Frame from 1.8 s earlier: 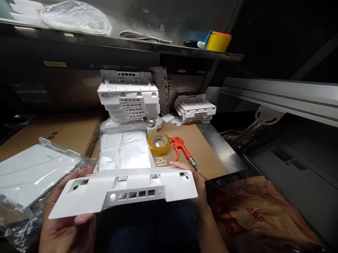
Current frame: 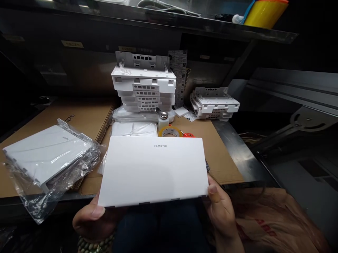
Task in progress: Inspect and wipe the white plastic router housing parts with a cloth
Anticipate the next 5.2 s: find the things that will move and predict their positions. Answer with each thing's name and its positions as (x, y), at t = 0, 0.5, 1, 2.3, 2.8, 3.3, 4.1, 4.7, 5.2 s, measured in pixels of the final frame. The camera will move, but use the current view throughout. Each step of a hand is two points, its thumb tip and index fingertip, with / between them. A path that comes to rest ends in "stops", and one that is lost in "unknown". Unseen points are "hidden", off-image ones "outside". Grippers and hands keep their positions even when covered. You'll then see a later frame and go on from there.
white plastic router housing: (154, 171) (151, 171) (142, 183) (130, 164) (125, 163) stops
small white wiping cloth: (170, 139) (170, 139) (170, 139) hidden (162, 114) (150, 122) (122, 159) (150, 126) (127, 148)
left hand: (91, 204)/(106, 177) (91, 188)/(108, 166) (127, 185)/(125, 181) (126, 178)/(126, 168) (123, 179)/(125, 166) (125, 176)/(125, 164) (125, 178)/(127, 166) (128, 179)/(129, 167) unknown
right hand: (209, 186)/(197, 170) (205, 185)/(195, 169) (195, 181)/(191, 171) (165, 132)/(169, 131) (165, 113)/(164, 114) (154, 125)/(154, 124) (130, 160)/(126, 160) (155, 130)/(151, 132) (133, 151)/(128, 151)

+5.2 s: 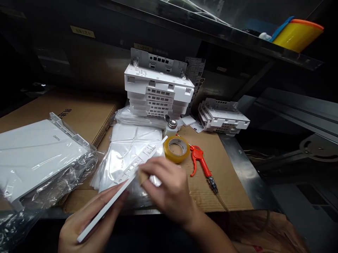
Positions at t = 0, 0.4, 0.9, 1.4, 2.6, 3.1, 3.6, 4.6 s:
white plastic router housing: (129, 182) (129, 180) (129, 178) (128, 179) (131, 182) (127, 196) (146, 202) (147, 182)
small white wiping cloth: (138, 171) (124, 185) (125, 185) (125, 184) (178, 139) (196, 152) (215, 176) outside
right hand: (143, 173)/(137, 172) (135, 184)/(126, 179) (132, 190)/(124, 185) (132, 187)/(124, 185) (180, 139)/(177, 139) (199, 151)/(193, 155) (220, 170)/(207, 187) outside

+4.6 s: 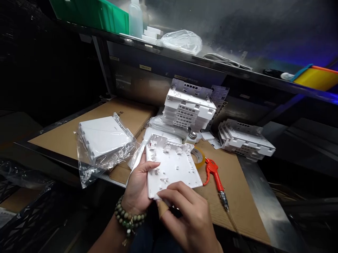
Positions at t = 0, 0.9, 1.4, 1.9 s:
white plastic router housing: (172, 167) (149, 168) hidden hidden
small white wiping cloth: (157, 197) (203, 184) (216, 172) (210, 163)
left hand: (162, 162)/(152, 142) (125, 156)/(130, 148) unknown
right hand: (161, 200)/(155, 197) (214, 188)/(211, 182) (220, 175)/(218, 171) (215, 167)/(212, 163)

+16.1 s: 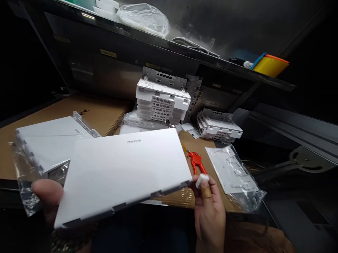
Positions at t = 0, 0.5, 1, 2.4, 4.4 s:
white plastic router housing: (126, 176) (142, 183) (142, 186) (162, 185) hidden
small white wiping cloth: (202, 181) (201, 175) (199, 174) (212, 184) (194, 166)
right hand: (204, 180)/(200, 177) (201, 175)/(197, 171) (199, 176)/(195, 171) (212, 179)/(205, 177) (196, 170)/(193, 164)

